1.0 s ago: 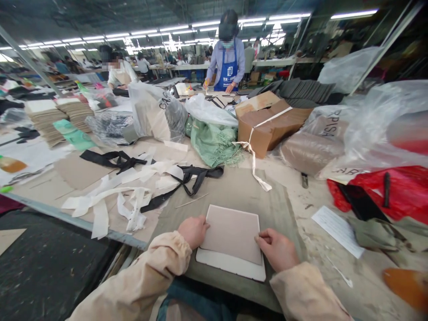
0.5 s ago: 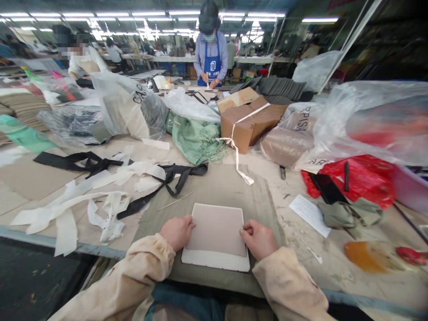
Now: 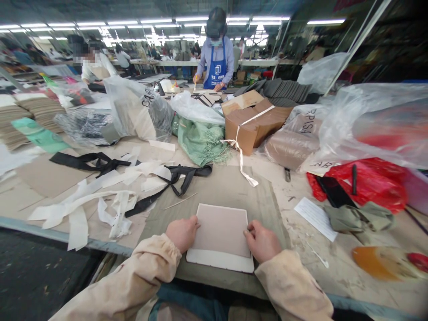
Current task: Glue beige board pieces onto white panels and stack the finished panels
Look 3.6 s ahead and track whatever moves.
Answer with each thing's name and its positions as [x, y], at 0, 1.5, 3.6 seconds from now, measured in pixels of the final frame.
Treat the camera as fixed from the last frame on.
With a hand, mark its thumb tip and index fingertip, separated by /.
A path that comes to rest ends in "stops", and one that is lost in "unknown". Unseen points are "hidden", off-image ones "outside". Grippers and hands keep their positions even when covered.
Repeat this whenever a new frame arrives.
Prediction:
left hand: [198, 224]/[194, 226] [202, 229]/[212, 219] unknown
right hand: [249, 232]/[249, 231] [247, 230]/[242, 225] unknown

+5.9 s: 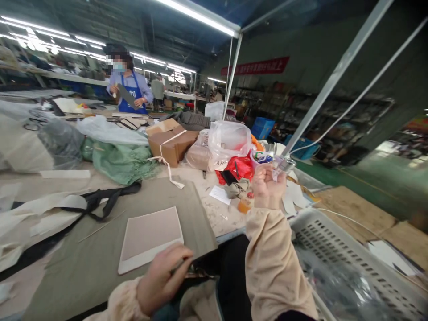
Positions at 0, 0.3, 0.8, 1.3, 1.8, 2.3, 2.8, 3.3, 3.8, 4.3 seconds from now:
amber glue bottle with red nozzle: [245, 204] [245, 204] [220, 203] [182, 202] [134, 217] [124, 222] [124, 223] [152, 216] [170, 214] [141, 221]
left hand: [186, 263]/[194, 260] [142, 252]/[148, 241] [136, 259]/[142, 245] stops
right hand: [283, 171]/[277, 165] [280, 194]/[290, 189] unknown

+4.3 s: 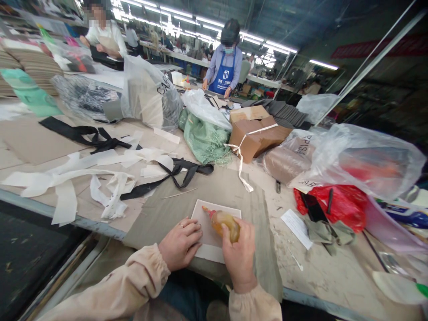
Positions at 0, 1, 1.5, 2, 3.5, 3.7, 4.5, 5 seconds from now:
amber glue bottle with red nozzle: [225, 224] hidden hidden hidden [281, 223] stops
left hand: [198, 244]/[206, 236] [187, 227]/[189, 223] [159, 168]/[172, 154] [175, 155]/[172, 158] [204, 207]/[197, 211] [204, 206]/[196, 211] [202, 227]/[208, 214] [202, 227]/[210, 213]

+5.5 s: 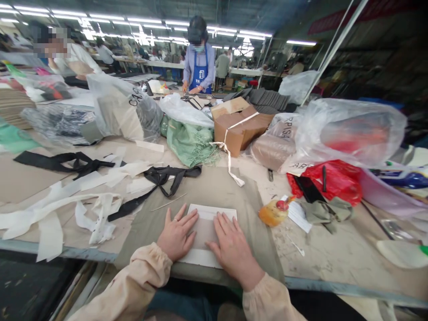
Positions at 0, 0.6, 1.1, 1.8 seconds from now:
beige board piece: [207, 232] [207, 232] [208, 237] [220, 259]
white rounded panel: [207, 235] [207, 235] [209, 239] [219, 256]
left hand: [194, 232]/[201, 216] [193, 232]/[200, 216] [187, 224]/[187, 207] [192, 228]/[195, 221]
right hand: [209, 240]/[214, 218] [214, 235]/[220, 216] [231, 219]/[242, 206] [244, 228]/[241, 215]

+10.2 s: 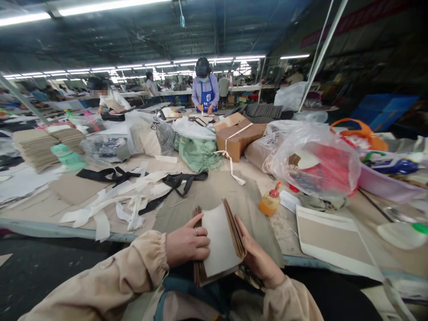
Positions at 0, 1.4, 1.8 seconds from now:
stack of brown leather panels with white backs: [218, 241] [212, 225] [209, 214]
left hand: [206, 249]/[205, 253] [192, 242]/[194, 224] [195, 220]/[196, 211]
right hand: [245, 236]/[237, 217] [235, 231]/[234, 220] [222, 221]/[225, 211]

